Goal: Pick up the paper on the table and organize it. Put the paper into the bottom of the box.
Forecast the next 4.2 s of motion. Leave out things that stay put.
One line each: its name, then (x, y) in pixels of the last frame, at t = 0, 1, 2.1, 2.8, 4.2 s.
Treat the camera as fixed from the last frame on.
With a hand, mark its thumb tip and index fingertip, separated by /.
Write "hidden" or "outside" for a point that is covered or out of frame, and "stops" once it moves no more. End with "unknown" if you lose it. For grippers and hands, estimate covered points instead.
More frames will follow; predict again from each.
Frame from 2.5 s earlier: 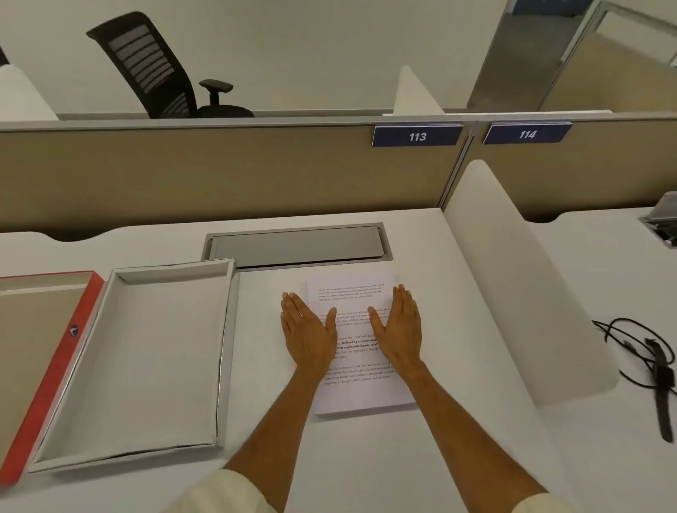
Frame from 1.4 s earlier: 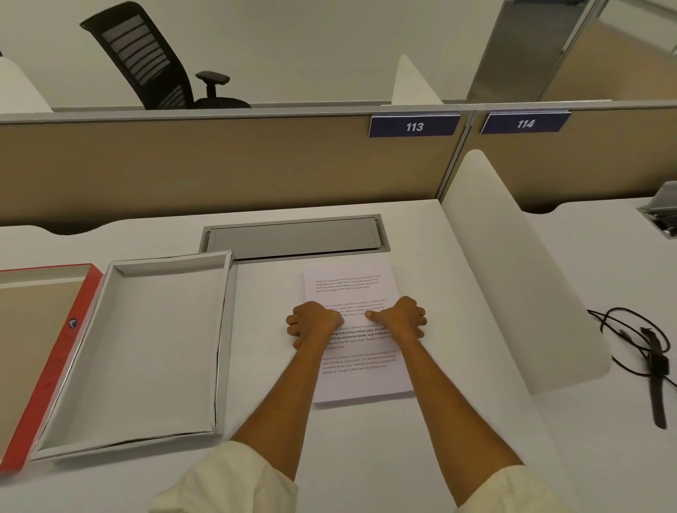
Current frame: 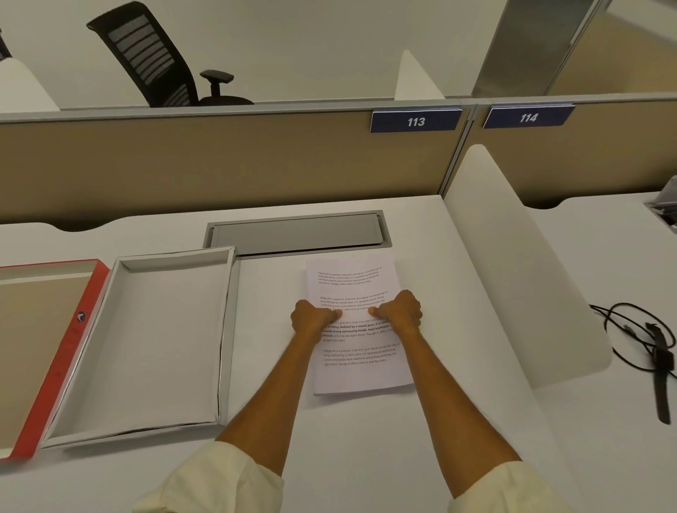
stack of printed paper: (357, 320) (370, 274) (367, 279) (364, 271) (260, 304)
left hand: (341, 313)/(320, 310) (340, 280)/(317, 275) (346, 291)/(313, 272) (343, 285)/(318, 268) (237, 287)/(224, 282)
right hand: (369, 309)/(391, 306) (393, 275)/(419, 268) (378, 287)/(417, 265) (375, 283)/(409, 268) (285, 285)/(314, 280)

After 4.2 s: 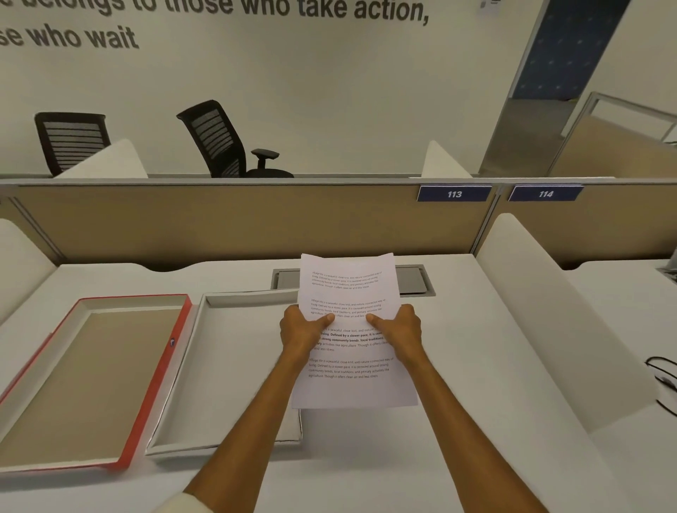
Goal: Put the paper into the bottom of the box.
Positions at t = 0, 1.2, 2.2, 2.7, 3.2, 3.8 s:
stack of printed paper: (350, 329) (237, 343) (237, 356) stops
left hand: (329, 315)/(314, 312) (222, 333)/(213, 330) (221, 349)/(214, 346) (221, 350)/(215, 348) (220, 354)/(211, 348) (220, 355)/(204, 351)
right hand: (367, 316)/(388, 314) (259, 331)/(283, 327) (265, 349)/(273, 350) (268, 349)/(274, 351) (268, 352)/(282, 345) (268, 357)/(281, 342)

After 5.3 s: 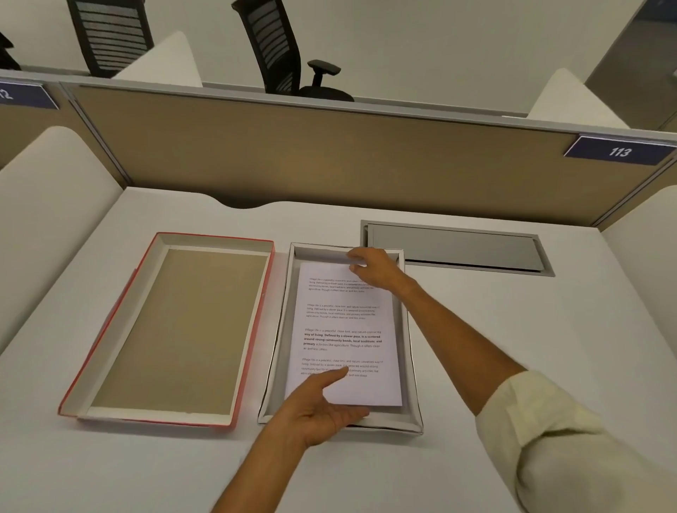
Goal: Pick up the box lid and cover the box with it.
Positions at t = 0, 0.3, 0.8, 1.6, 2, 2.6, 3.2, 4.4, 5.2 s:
red box lid: (187, 326) (187, 326) (187, 326) (187, 326) (190, 329) (194, 329) (174, 317) (213, 272) (334, 324)
left hand: (357, 378)/(352, 367) (355, 377)/(348, 369) (357, 384)/(350, 375) (278, 360)/(281, 369) (135, 325)/(115, 304) (109, 335)/(105, 338) (85, 302)/(68, 292) (179, 287)/(197, 306) (273, 313)/(263, 293)
right hand: (353, 267)/(351, 254) (348, 262)/(345, 260) (351, 263)/(343, 264) (337, 262)/(322, 251) (245, 302)/(261, 278) (244, 339)/(246, 316) (199, 304)/(218, 286) (216, 235)/(221, 236) (408, 305)/(414, 293)

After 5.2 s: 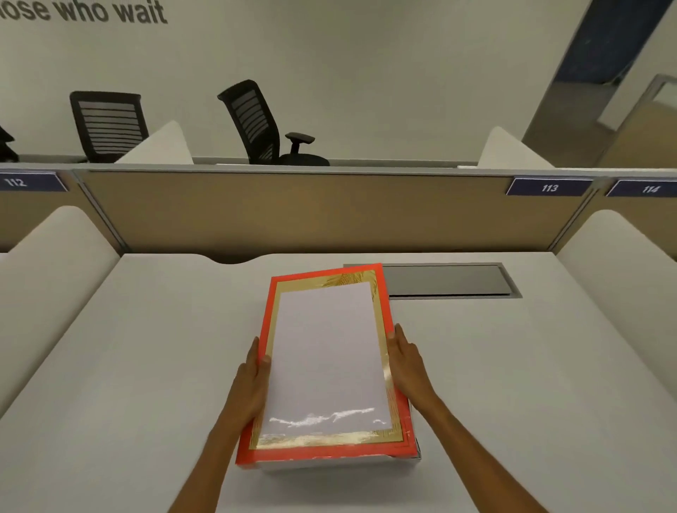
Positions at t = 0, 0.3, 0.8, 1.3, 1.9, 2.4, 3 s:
red box lid: (326, 362) (339, 365) (340, 369) stops
left hand: (268, 353)/(257, 337) (281, 359)/(266, 340) (282, 364)/(265, 342) (283, 365)/(265, 344) (301, 350)/(286, 325) (313, 348)/(297, 325) (311, 353)/(296, 327)
right hand: (390, 332)/(396, 323) (398, 340)/(402, 331) (397, 345)/(400, 336) (396, 347)/(398, 341) (374, 344)/(391, 320) (358, 352)/(375, 325) (357, 355)/(375, 326)

